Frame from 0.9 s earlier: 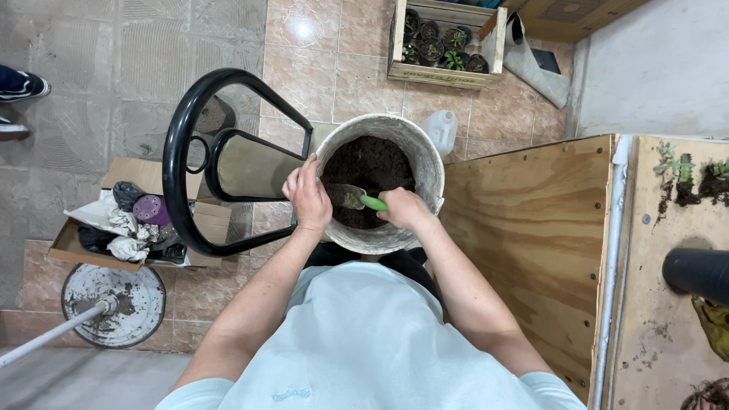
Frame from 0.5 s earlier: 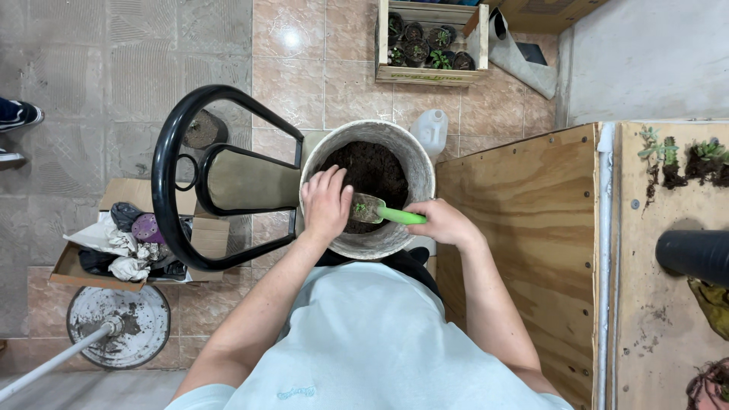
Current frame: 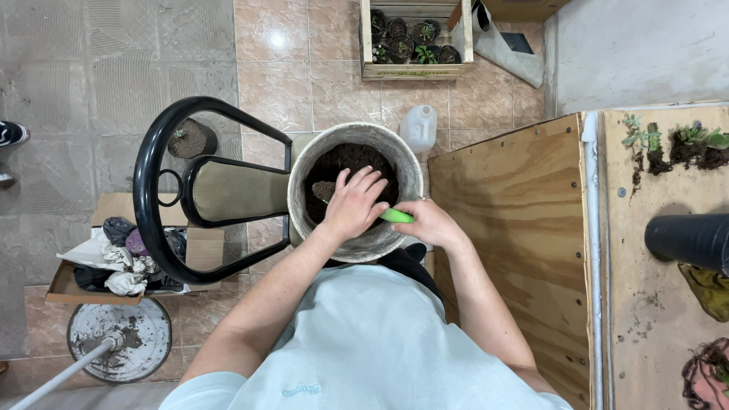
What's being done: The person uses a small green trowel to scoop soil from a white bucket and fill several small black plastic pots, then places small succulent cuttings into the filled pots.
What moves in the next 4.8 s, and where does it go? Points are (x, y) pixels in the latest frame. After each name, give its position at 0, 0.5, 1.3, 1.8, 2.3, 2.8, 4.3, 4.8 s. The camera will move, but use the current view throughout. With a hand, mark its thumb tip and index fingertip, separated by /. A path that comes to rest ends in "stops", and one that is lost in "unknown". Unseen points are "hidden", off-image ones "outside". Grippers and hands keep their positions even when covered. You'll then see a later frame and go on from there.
small green-handled trowel: (378, 211) (381, 204) (609, 262) outside outside outside outside outside
left hand: (389, 205)/(387, 182) (324, 175)/(334, 177) (431, 147)/(434, 135) (685, 218)/(676, 210) (697, 206)/(661, 205) (696, 202)/(673, 201) (688, 202)/(664, 206) (681, 202)/(661, 207)
right hand: (391, 230)/(391, 218) (400, 227)/(401, 219) (623, 335)/(623, 293) outside outside outside outside outside

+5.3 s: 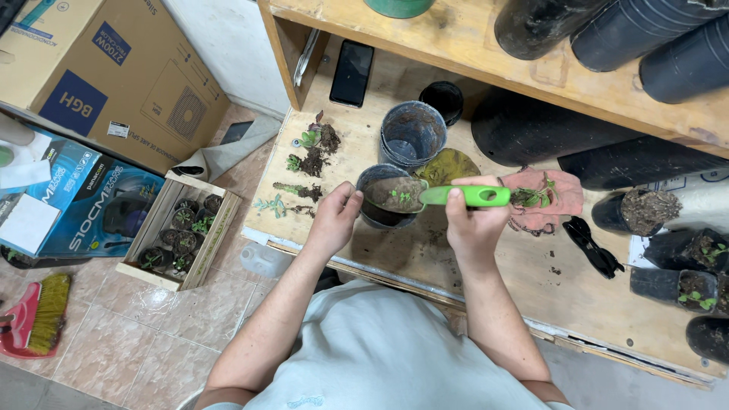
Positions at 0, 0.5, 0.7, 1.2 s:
right hand: (454, 188)/(453, 186) (440, 201)/(446, 198) (439, 198)/(449, 196) (469, 240)/(478, 210)

